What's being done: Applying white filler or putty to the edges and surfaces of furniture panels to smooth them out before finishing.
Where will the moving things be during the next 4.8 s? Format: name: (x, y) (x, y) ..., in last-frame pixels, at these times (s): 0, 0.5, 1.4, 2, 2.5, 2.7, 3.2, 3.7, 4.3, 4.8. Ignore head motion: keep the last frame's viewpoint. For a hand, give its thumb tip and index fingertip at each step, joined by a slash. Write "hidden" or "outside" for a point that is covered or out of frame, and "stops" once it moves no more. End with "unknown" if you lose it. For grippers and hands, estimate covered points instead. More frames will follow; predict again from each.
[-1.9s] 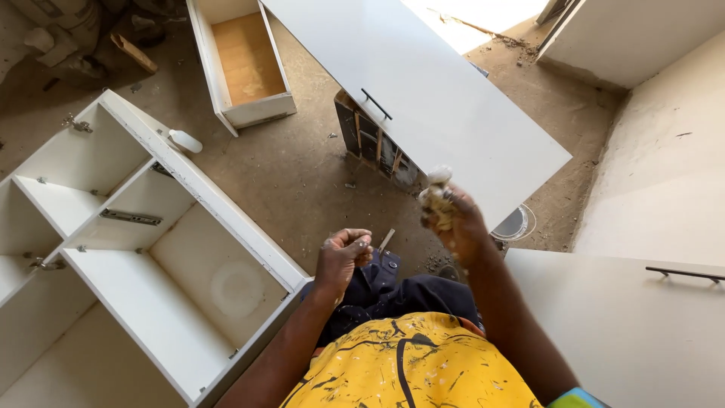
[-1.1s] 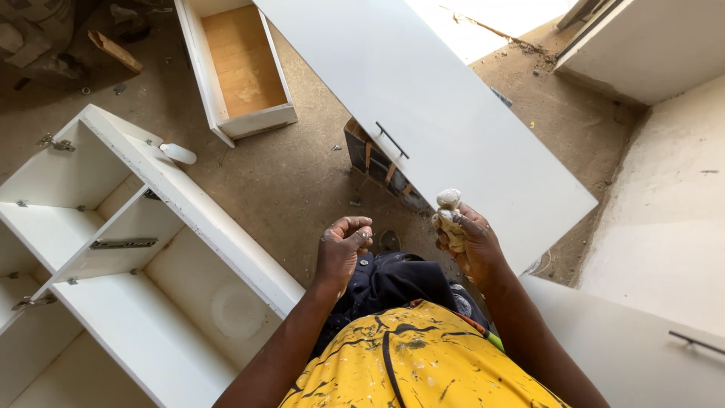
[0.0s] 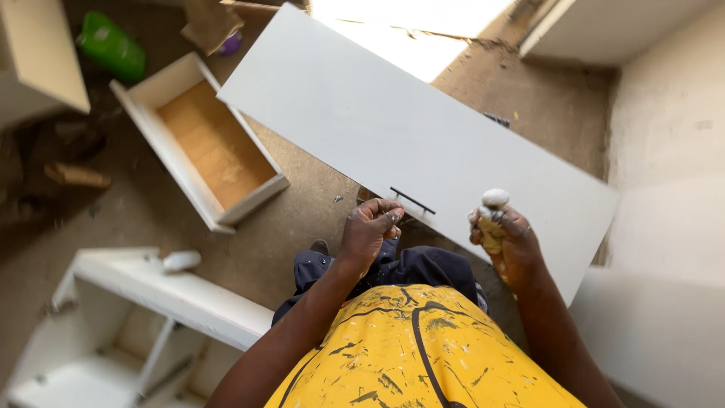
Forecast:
putty-covered white rag: (492, 218) (404, 272) (402, 287) (393, 279) (389, 273) (388, 275) (386, 274) (391, 274) (440, 217) (437, 186)
left hand: (400, 211)/(399, 206) (319, 221)/(326, 217) (346, 232)/(349, 232) (337, 219)/(341, 224) (330, 218)/(334, 222) (324, 221)/(332, 221) (316, 222)/(328, 218) (336, 212)/(334, 216) (389, 156)/(391, 157) (407, 110)/(410, 113)
right hand: (490, 211)/(483, 202) (403, 259)/(405, 258) (403, 273)/(398, 275) (395, 262)/(397, 267) (391, 260)/(388, 260) (387, 261)/(390, 259) (387, 258)/(386, 262) (406, 258)/(388, 251) (432, 202)/(430, 204) (448, 173)/(433, 170)

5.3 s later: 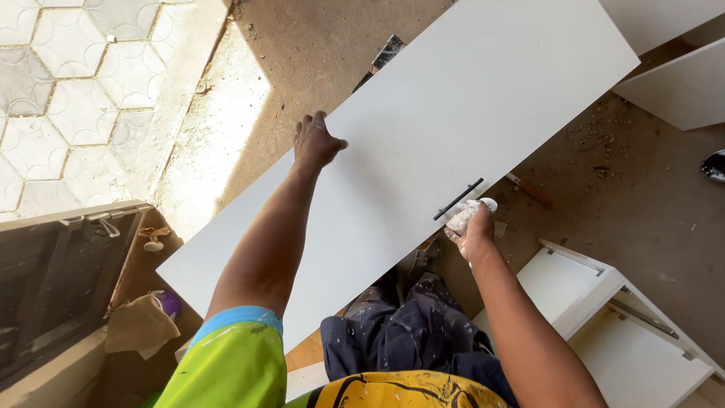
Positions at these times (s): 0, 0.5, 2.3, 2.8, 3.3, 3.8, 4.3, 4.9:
putty-covered white rag: (468, 214) (456, 213) (441, 239) (357, 284) (226, 100) outside outside outside
white cabinet door with black handle: (402, 153) (405, 159) (280, 175) (41, 209) outside outside hidden outside
left hand: (343, 145)/(323, 115) (343, 126)/(334, 120) unknown
right hand: (475, 201)/(462, 204) (466, 202)/(455, 203) (463, 226)/(440, 219) (377, 267)/(356, 263) (228, 64)/(221, 63) outside outside outside

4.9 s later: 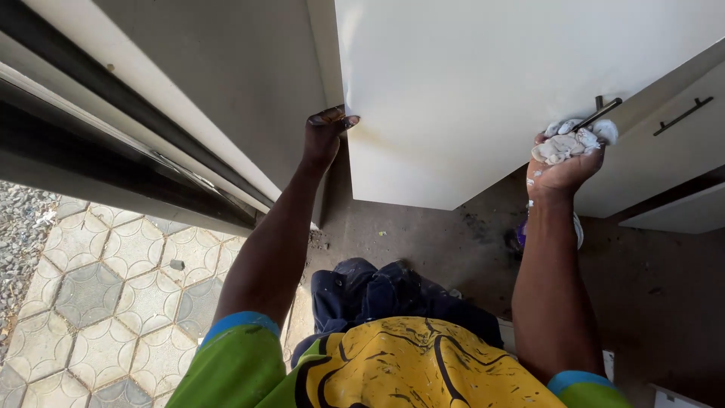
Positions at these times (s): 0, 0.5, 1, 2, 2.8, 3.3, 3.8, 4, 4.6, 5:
putty-covered white rag: (570, 144) (509, 114) (464, 113) (454, 102) (459, 123) (447, 203) (505, 264) (490, 291) outside outside
white cabinet door with black handle: (481, 74) (439, 75) (415, 76) (414, 58) (416, 33) (380, 154) stops
left hand: (358, 119)/(337, 130) (352, 94)/(347, 97) (341, 110)/(341, 109) (339, 101)/(337, 98) (331, 109)/(314, 98) (425, 163)/(416, 180) (452, 212)/(456, 213) (428, 253)/(428, 255) (407, 390)/(395, 398) outside
right hand: (588, 136)/(576, 133) (522, 107)/(520, 88) (472, 105)/(466, 101) (469, 88)/(451, 93) (459, 127)/(466, 117) (448, 211)/(450, 204) (485, 272)/(514, 259) (487, 306)/(500, 289) outside outside

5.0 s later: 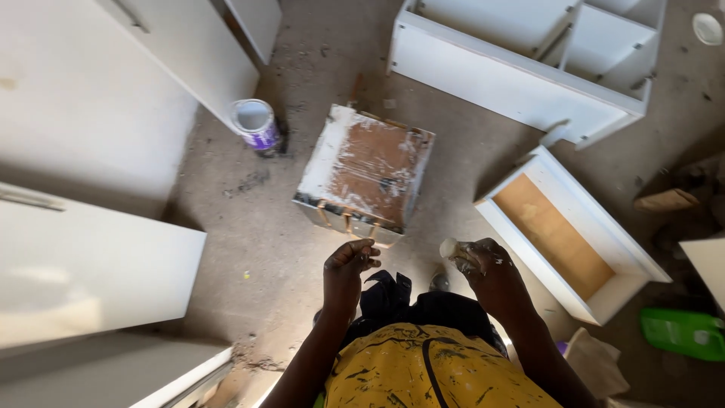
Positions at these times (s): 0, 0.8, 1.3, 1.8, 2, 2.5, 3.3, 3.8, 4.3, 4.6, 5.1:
putty-covered white rag: (459, 253) (601, 114) outside outside outside outside outside outside outside outside outside
white cabinet door with black handle: (187, 51) (187, 51) (187, 51) (187, 51) (187, 51) (187, 51) (187, 51) (187, 51) (187, 51) outside outside
left hand: (367, 250)/(375, 245) (533, 123)/(534, 130) (508, 2)/(513, 0) outside outside outside outside outside outside outside outside/(118, 5)
right hand: (458, 264)/(466, 253) (598, 116)/(600, 115) outside outside outside outside outside outside outside outside outside

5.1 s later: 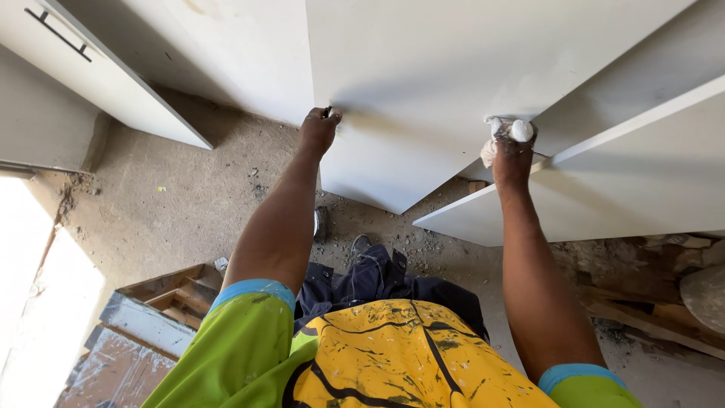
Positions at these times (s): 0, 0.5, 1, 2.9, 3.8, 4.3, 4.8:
putty-covered white rag: (506, 136) (495, 144) (497, 153) (146, 331) (210, 333) (238, 328) (250, 207)
white cabinet door with black handle: (442, 74) (447, 67) (425, 71) (44, 329) (167, 336) (176, 337) (152, 366)
left hand: (338, 115)/(329, 114) (347, 122)/(337, 123) (321, 117)/(304, 115) outside (81, 343)/(69, 346) (105, 349)/(79, 349) (211, 316)/(186, 298)
right hand: (483, 128)/(506, 129) (481, 141)/(514, 126) (481, 143)/(510, 130) (132, 331)/(129, 326) (202, 331)/(207, 333) (226, 330)/(237, 340) (244, 216)/(257, 201)

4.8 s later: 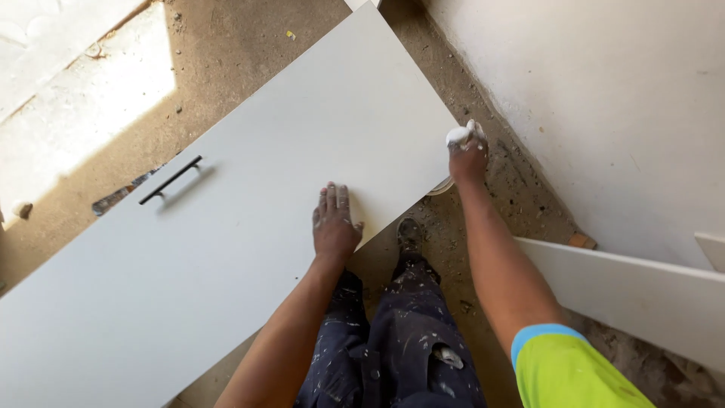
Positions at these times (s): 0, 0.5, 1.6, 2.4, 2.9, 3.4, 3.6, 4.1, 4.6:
putty-covered white rag: (463, 135) (463, 161) (451, 164) (453, 171) (424, 191) (401, 183) (413, 195) (446, 199) (421, 139)
white cabinet door with black handle: (227, 227) (261, 206) (276, 193) (249, 218) (229, 226) (236, 228) (232, 239) (262, 232) (296, 212)
left hand: (361, 225)/(341, 188) (401, 202)/(360, 181) (450, 177)/(418, 153) (423, 222)/(418, 175) (414, 232)/(386, 190) (403, 225)/(365, 188) (414, 237)/(377, 199) (427, 219)/(405, 197) (424, 209)/(404, 192)
right hand: (454, 140)/(471, 133) (460, 169)/(468, 162) (444, 170)/(453, 166) (448, 179)/(446, 171) (420, 201)/(422, 195) (402, 196)/(400, 186) (413, 208)/(411, 197) (444, 211)/(444, 202) (431, 143)/(416, 129)

